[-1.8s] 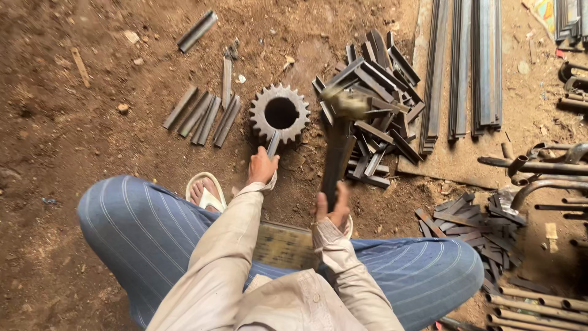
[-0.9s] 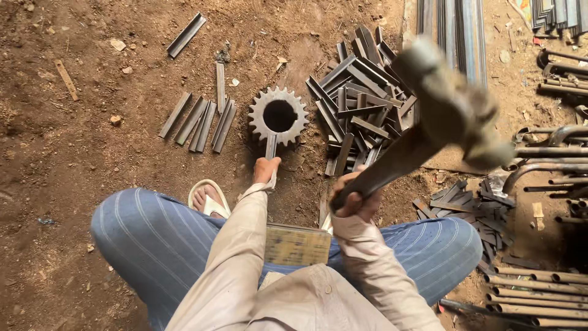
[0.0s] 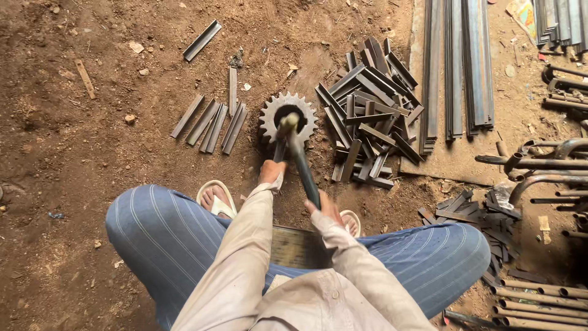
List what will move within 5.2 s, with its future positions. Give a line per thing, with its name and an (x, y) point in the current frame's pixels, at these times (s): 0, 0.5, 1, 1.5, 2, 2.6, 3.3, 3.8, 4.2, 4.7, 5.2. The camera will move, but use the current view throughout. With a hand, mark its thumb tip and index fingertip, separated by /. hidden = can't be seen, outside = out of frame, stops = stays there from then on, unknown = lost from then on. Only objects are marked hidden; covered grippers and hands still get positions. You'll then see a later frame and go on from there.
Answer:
ball-peen hammer: (300, 158) (327, 153) (324, 155) (328, 144) (300, 155) (346, 154) (372, 137) (353, 121) (315, 153) (317, 158) (323, 162)
short steel angle piece: (279, 151) (294, 117) (297, 120) (279, 155) (277, 151) (279, 156) (279, 155) (284, 155) (284, 155) (288, 118) (293, 112)
left hand: (284, 165)/(276, 168) (299, 122)/(296, 138) (294, 119)/(296, 126) (283, 166)/(273, 168) (283, 166)/(273, 167) (283, 168)/(275, 173) (281, 171)/(276, 173) (286, 168)/(272, 169) (285, 167)/(273, 168) (288, 131)/(288, 130) (293, 112)/(298, 113)
right hand: (308, 195)/(314, 190) (323, 196)/(333, 191) (317, 194)/(327, 190) (324, 185)/(321, 192) (300, 187)/(301, 198) (321, 185)/(321, 183) (324, 170)/(328, 165) (338, 174)/(344, 169) (315, 196)/(320, 194) (312, 197)/(319, 201) (314, 195)/(317, 203)

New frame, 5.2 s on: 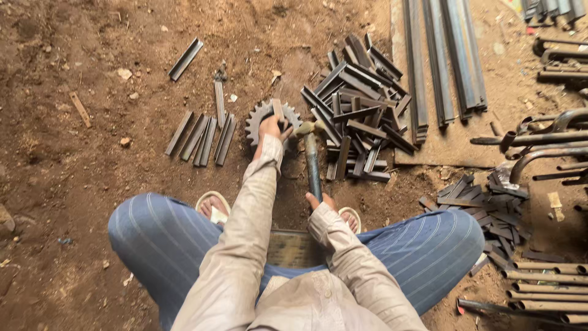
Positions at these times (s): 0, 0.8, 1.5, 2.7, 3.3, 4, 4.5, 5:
ball-peen hammer: (312, 161) (349, 143) (349, 126) (310, 152) (310, 150) (309, 150) (307, 154) (309, 156)
left hand: (278, 116)/(283, 117) (280, 155)/(275, 143) (281, 151)/(274, 140) (273, 109)/(278, 110) (278, 122)/(277, 118) (280, 118)/(284, 122) (260, 109)/(279, 119) (274, 125)/(280, 128)
right hand: (307, 194)/(312, 202) (328, 192)/(330, 193) (317, 166)/(323, 164) (312, 185)/(321, 189) (308, 184)/(318, 186) (308, 186)/(318, 187) (307, 188)/(316, 192) (308, 189)/(317, 194)

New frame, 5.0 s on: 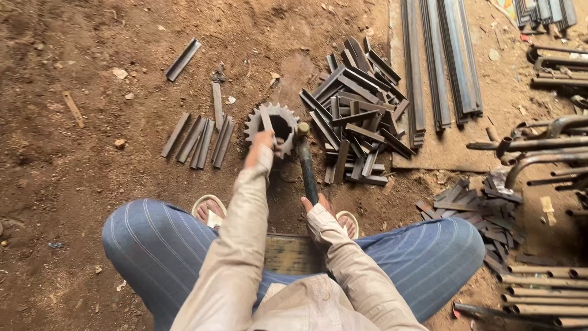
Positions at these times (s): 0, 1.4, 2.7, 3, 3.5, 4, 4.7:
ball-peen hammer: (307, 164) (345, 127) (315, 157) (317, 155) (319, 159) (323, 161) (369, 109)
short steel angle piece: (267, 124) (275, 125) (339, 111) stops
short steel angle piece: (225, 143) (225, 143) (225, 143) (225, 143) (233, 135) (240, 137) (264, 162)
left hand: (271, 130)/(277, 134) (275, 154)/(270, 142) (228, 141)/(229, 143) (228, 156)/(222, 152) (224, 153)/(223, 151) (240, 146)/(240, 154) (270, 176)/(260, 183)
right hand: (305, 199)/(314, 203) (319, 175)/(323, 174) (329, 194)/(333, 171) (329, 188)/(334, 173) (332, 193)/(335, 175) (311, 180)/(321, 164) (339, 172)/(366, 147)

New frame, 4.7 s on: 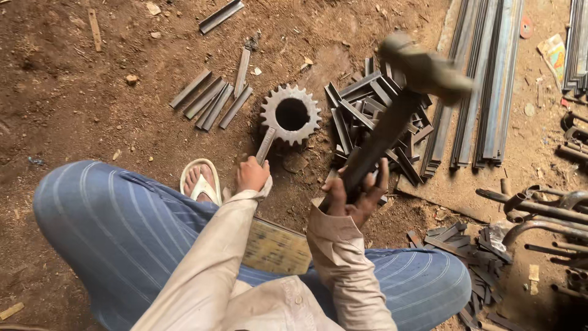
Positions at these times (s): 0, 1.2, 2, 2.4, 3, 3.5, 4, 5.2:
ball-peen hammer: (390, 124) (290, 150) (297, 157) (438, 167) (317, 159) (314, 160) (354, 154) (282, 159)
short steel angle piece: (266, 146) (266, 149) (270, 153) (268, 149) (270, 142) (290, 77) (274, 152) (269, 154)
left hand: (268, 163)/(256, 166) (271, 162)/(260, 165) (269, 167)/(260, 164) (271, 164)/(262, 167) (279, 155)/(266, 158) (288, 91)/(302, 103) (278, 169)/(267, 172) (276, 166)/(266, 172)
right hand: (340, 181)/(375, 163) (290, 183)/(300, 176) (287, 193)/(296, 189) (351, 194)/(351, 181) (300, 192)/(312, 189) (297, 196)/(310, 192) (312, 191)/(323, 185) (283, 193)/(290, 194)

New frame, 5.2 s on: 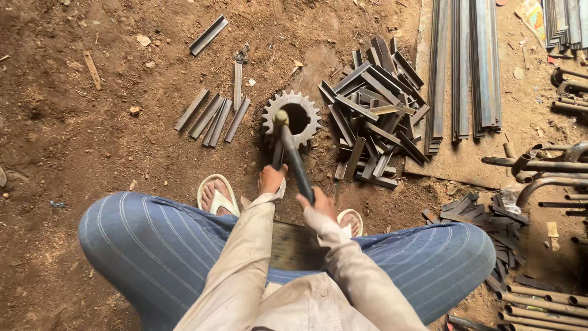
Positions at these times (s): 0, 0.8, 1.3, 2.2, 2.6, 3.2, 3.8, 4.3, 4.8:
ball-peen hammer: (292, 156) (307, 151) (318, 157) (323, 158) (320, 158) (333, 148) (354, 134) (307, 133) (313, 148)
short steel angle piece: (278, 154) (282, 150) (275, 145) (288, 117) (291, 101) (290, 114) (285, 112) (284, 113) (276, 100)
left hand: (286, 165)/(276, 172) (284, 167)/(272, 165) (284, 161)/(269, 153) (288, 120)/(286, 116) (289, 131)/(283, 115) (286, 143)/(280, 130) (282, 144)/(279, 133) (282, 146)/(280, 135) (271, 116)/(274, 118)
right hand: (299, 189)/(306, 189) (312, 188)/(318, 184) (317, 195)/(328, 193) (316, 198)/(322, 203) (314, 200)/(325, 201) (325, 205)/(336, 193) (329, 195)/(342, 189) (310, 176)/(319, 173) (307, 195)/(320, 188)

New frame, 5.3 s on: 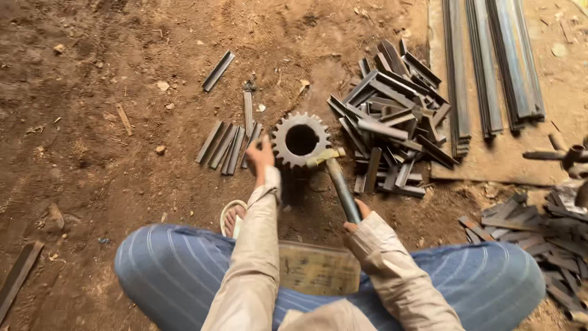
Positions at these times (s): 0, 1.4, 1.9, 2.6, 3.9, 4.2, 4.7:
ball-peen hammer: (340, 186) (333, 187) (414, 140) (429, 103) (338, 172) (403, 125) (346, 176)
short steel angle piece: (252, 145) (282, 182) (288, 181) (295, 174) (297, 179) (290, 179) (295, 181)
left hand: (266, 141)/(265, 143) (290, 193)/(274, 194) (296, 194)/(289, 197) (309, 184)/(297, 189) (303, 194)/(292, 193) stops
right hand: (349, 229)/(354, 207) (347, 233)/(350, 202) (356, 222)/(368, 204) (344, 187)/(355, 179) (339, 230)/(346, 218) (358, 219)/(371, 209) (345, 229)/(354, 222)

